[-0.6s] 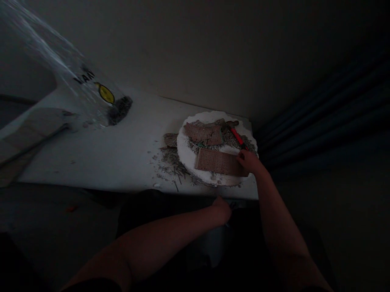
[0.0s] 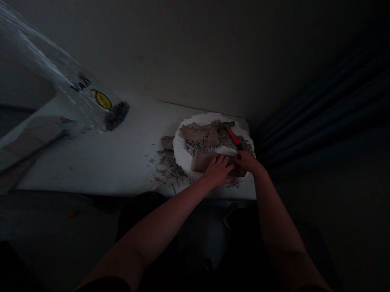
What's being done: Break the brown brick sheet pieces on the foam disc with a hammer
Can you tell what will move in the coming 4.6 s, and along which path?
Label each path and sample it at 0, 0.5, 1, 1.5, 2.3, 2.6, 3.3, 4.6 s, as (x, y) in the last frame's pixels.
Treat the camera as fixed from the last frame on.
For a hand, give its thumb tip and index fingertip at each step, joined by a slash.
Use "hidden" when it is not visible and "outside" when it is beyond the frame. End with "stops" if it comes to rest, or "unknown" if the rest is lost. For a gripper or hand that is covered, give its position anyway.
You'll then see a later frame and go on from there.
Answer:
left hand: (235, 179)/(234, 165) (234, 187)/(234, 165) stops

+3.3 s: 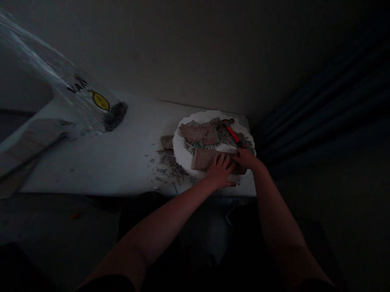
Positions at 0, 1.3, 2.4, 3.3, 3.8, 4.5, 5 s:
right hand: (235, 157)/(235, 158) (236, 156)/(235, 158) (237, 156)/(235, 157) (239, 156)/(238, 155) (228, 171)/(229, 169) (238, 172)/(239, 163) (237, 193)/(237, 181)

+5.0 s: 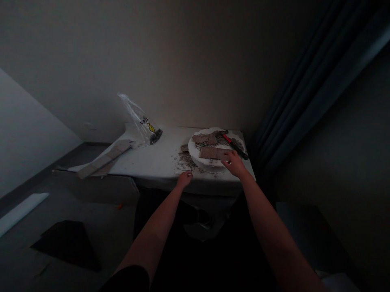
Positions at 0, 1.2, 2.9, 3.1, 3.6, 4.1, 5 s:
left hand: (191, 176)/(192, 174) (184, 173)/(181, 174) unknown
right hand: (223, 161)/(223, 155) (225, 187)/(224, 177) (230, 186)/(235, 177) (231, 186)/(236, 176) (231, 184)/(231, 184) (234, 150)/(234, 145) (231, 146)/(233, 145)

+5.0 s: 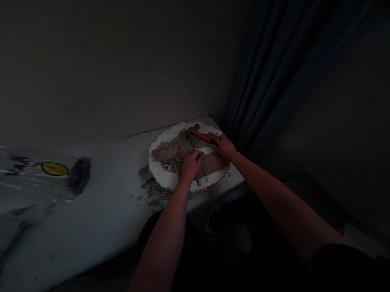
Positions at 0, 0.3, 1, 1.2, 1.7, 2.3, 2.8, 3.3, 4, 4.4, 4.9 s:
hammer with red and black handle: (208, 140) (208, 140) (208, 139) (207, 138) (215, 127) (223, 161) (226, 157) (227, 156) (224, 161) (221, 167) (222, 165)
right hand: (213, 145)/(214, 141) (212, 145)/(213, 141) (212, 145)/(213, 140) (213, 143)/(213, 140) (216, 140)/(216, 131) (231, 172)/(226, 166) (231, 173)/(226, 164) (231, 174)/(226, 166) (229, 176)/(225, 168) (228, 180)/(224, 172) (225, 181)/(222, 174)

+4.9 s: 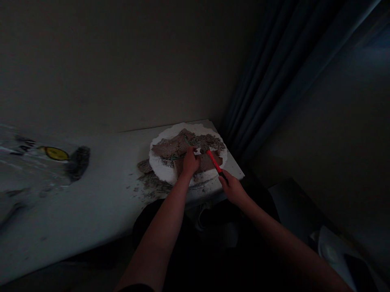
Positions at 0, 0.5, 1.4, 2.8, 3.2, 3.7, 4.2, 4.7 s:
hammer with red and black handle: (216, 165) (224, 165) (222, 173) (224, 171) (224, 172) (227, 161) (221, 163) (223, 158)
left hand: (196, 157)/(198, 150) (145, 169)/(143, 169) (158, 192)/(158, 191) (203, 155)/(203, 156) stops
right hand: (219, 179)/(216, 173) (227, 179)/(223, 172) (226, 186)/(222, 179) (229, 184)/(224, 178) (229, 184)/(224, 178) (230, 175)/(225, 169) (226, 173)/(221, 167) (226, 172)/(223, 165)

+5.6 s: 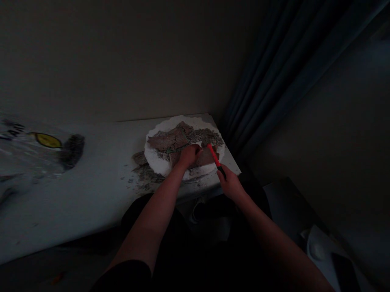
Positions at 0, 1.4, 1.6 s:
hammer with red and black handle: (216, 159) (217, 162) (222, 166)
left hand: (201, 151)/(200, 152) (171, 144)/(171, 138) (147, 156)/(146, 153)
right hand: (219, 171)/(217, 164) (219, 177)/(217, 169) (224, 180)/(221, 173)

